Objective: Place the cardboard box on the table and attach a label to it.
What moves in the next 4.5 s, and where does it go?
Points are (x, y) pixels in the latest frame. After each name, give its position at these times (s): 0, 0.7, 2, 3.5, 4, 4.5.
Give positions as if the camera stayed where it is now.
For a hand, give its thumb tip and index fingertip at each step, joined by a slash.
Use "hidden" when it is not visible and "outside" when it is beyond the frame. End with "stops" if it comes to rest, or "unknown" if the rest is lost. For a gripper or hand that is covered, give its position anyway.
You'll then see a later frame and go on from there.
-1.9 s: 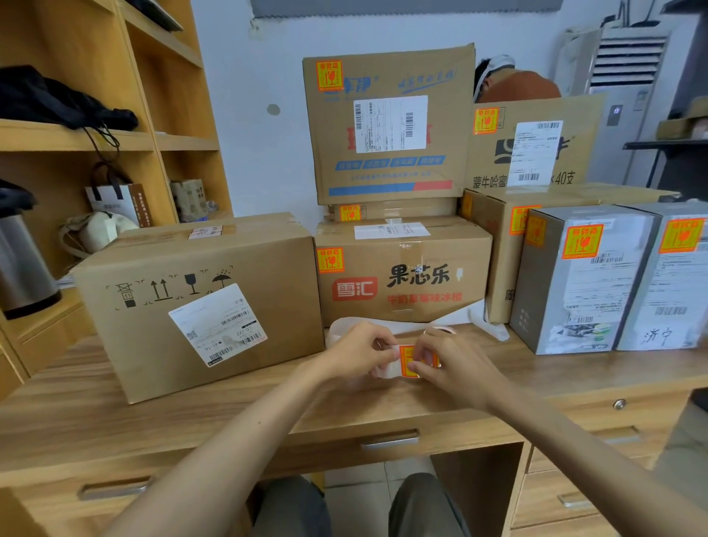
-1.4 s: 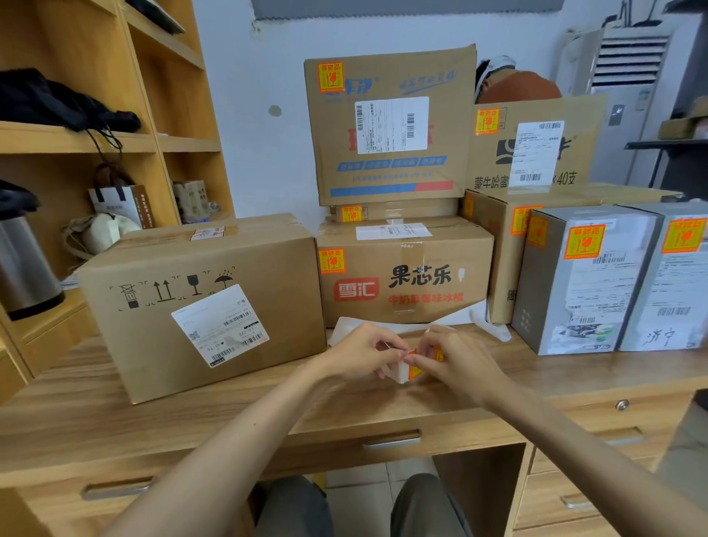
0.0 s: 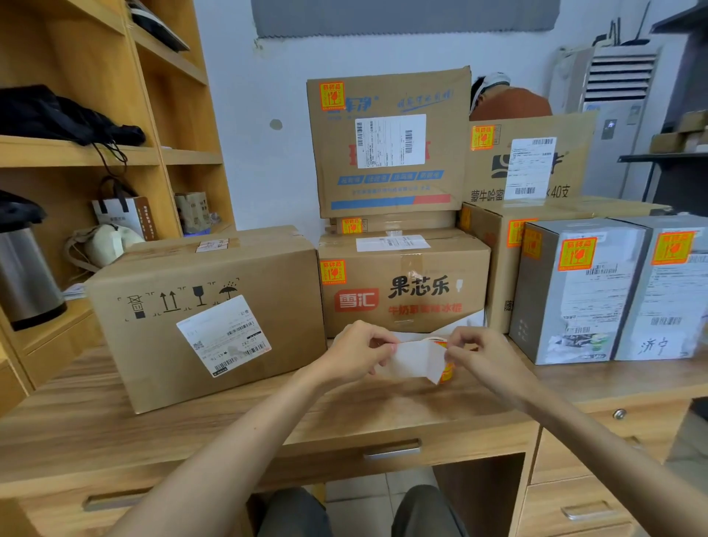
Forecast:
orange fragile sticker: (436, 361) (400, 318) (123, 315) (118, 306) stops
left hand: (391, 345)/(402, 348) (382, 318)/(387, 307) (115, 314)/(123, 305) (103, 305)/(104, 303) (109, 300)/(109, 304) (111, 300)/(101, 308)
right hand: (449, 354)/(452, 366) (418, 317)/(417, 326) (143, 300)/(152, 293) (144, 300)/(144, 307) (145, 293)/(151, 302) (152, 291)/(167, 300)

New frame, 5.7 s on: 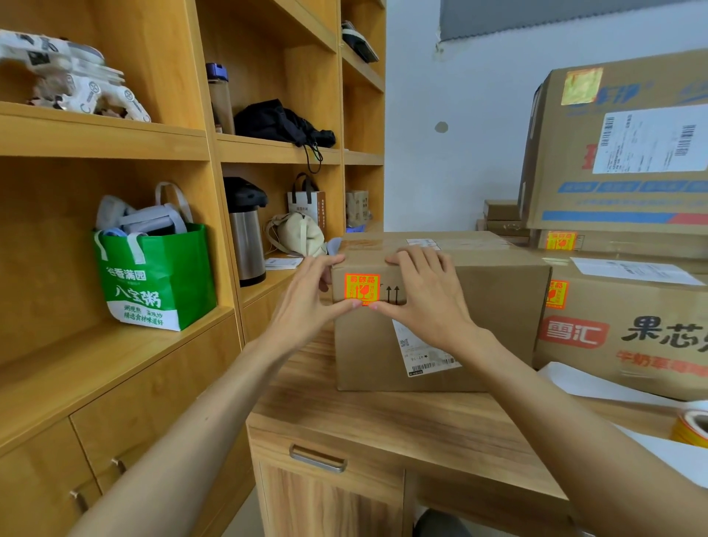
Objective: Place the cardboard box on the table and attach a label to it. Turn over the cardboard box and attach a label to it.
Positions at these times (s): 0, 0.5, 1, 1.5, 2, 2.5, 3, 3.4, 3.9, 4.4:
brown cardboard box with handling symbols: (437, 313) (432, 317) (419, 321) (415, 320) (410, 321) (402, 318) (451, 319) (458, 316) (466, 315) (467, 319)
orange fragile sticker: (362, 289) (368, 296) (377, 299) (381, 299) (376, 299) hidden hidden hidden hidden hidden
left hand: (360, 300)/(344, 256) (355, 286)/(349, 267) (370, 302)/(350, 276) (315, 248)/(323, 237) (318, 245)/(315, 234) (336, 284)/(338, 254) (398, 293)/(394, 263) (412, 289)/(406, 260) (419, 282)/(415, 257) (582, 390)/(570, 361)
right hand: (370, 303)/(393, 265) (376, 286)/(392, 270) (388, 301)/(392, 267) (374, 305)/(389, 267) (348, 294)/(388, 274) (464, 291)/(466, 261) (514, 290)/(517, 256) (526, 286)/(527, 256) (535, 284)/(537, 255) (617, 369)/(638, 384)

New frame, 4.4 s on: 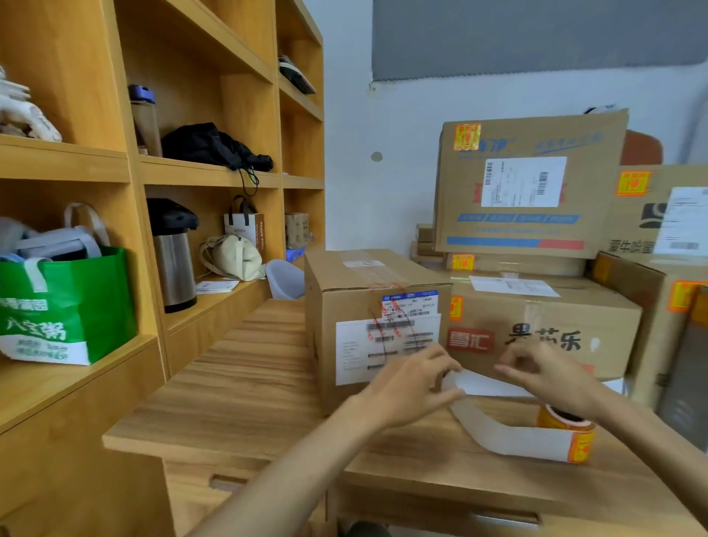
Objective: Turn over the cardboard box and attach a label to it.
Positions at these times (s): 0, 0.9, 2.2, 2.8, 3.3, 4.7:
roll of orange fragile stickers with white backing strip: (566, 430) (571, 429) (562, 429) (544, 434) (546, 433) (568, 429)
orange fragile sticker: (581, 446) (538, 430) (528, 433) (527, 439) (527, 439) (577, 391)
left hand: (464, 389)/(458, 365) (473, 399)/(467, 398) (510, 415)/(510, 418) (510, 418)/(517, 424) (512, 421)/(521, 426) (525, 379)/(528, 385)
right hand: (493, 368)/(507, 379) (559, 428)/(568, 426) (543, 423)/(546, 412) (518, 428)/(533, 434) (522, 425)/(528, 435) (596, 405)/(608, 421)

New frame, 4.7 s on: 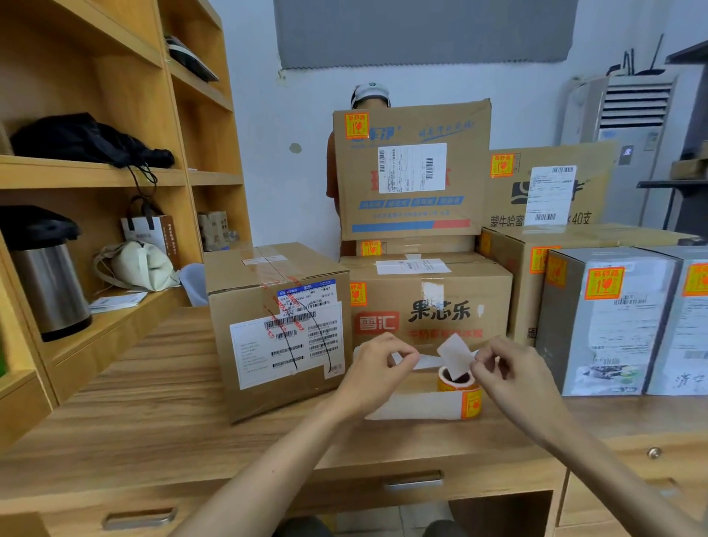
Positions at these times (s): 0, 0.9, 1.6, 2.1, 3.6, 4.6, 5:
orange fragile sticker: (456, 355) (317, 337) (148, 337) (158, 315) (169, 309) (176, 309) (176, 312)
left hand: (417, 352)/(421, 357) (333, 327)/(333, 335) (233, 320)/(233, 316) (215, 314)/(216, 317) (214, 295)/(211, 275) (228, 321)/(213, 283) (212, 298)/(215, 285)
right hand: (472, 365)/(479, 378) (361, 327)/(360, 336) (250, 326)/(248, 331) (243, 310)/(240, 314) (231, 294)/(238, 281) (241, 316)/(242, 283) (239, 293)/(239, 282)

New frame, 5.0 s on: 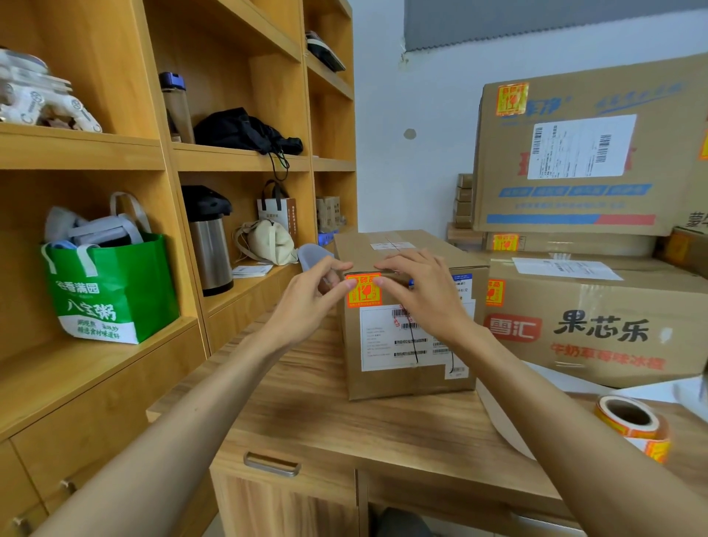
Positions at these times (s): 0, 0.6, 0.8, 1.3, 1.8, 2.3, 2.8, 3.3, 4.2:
brown cardboard box with handling symbols: (410, 316) (412, 317) (411, 317) (388, 317) (372, 320) (371, 312) (358, 304) (364, 231) (629, 199)
orange fragile sticker: hidden hidden hidden hidden (392, 292) (554, 138) stops
orange fragile sticker: (364, 290) (365, 289) (364, 289) (282, 259) (282, 259) (282, 259) hidden hidden hidden
left hand: (352, 278)/(353, 265) (361, 302)/(351, 264) (359, 302)/(352, 265) (324, 294)/(326, 263) (311, 281)/(305, 253) (321, 301)/(302, 260) (302, 306)/(293, 280) (293, 214)/(283, 185) (543, 169)/(518, 138)
right hand: (376, 276)/(375, 265) (374, 298)/(376, 264) (374, 297)/(376, 263) (404, 266)/(409, 240) (353, 288)/(371, 260) (434, 258)/(455, 237) (422, 286)/(432, 262) (446, 202)/(457, 184) outside

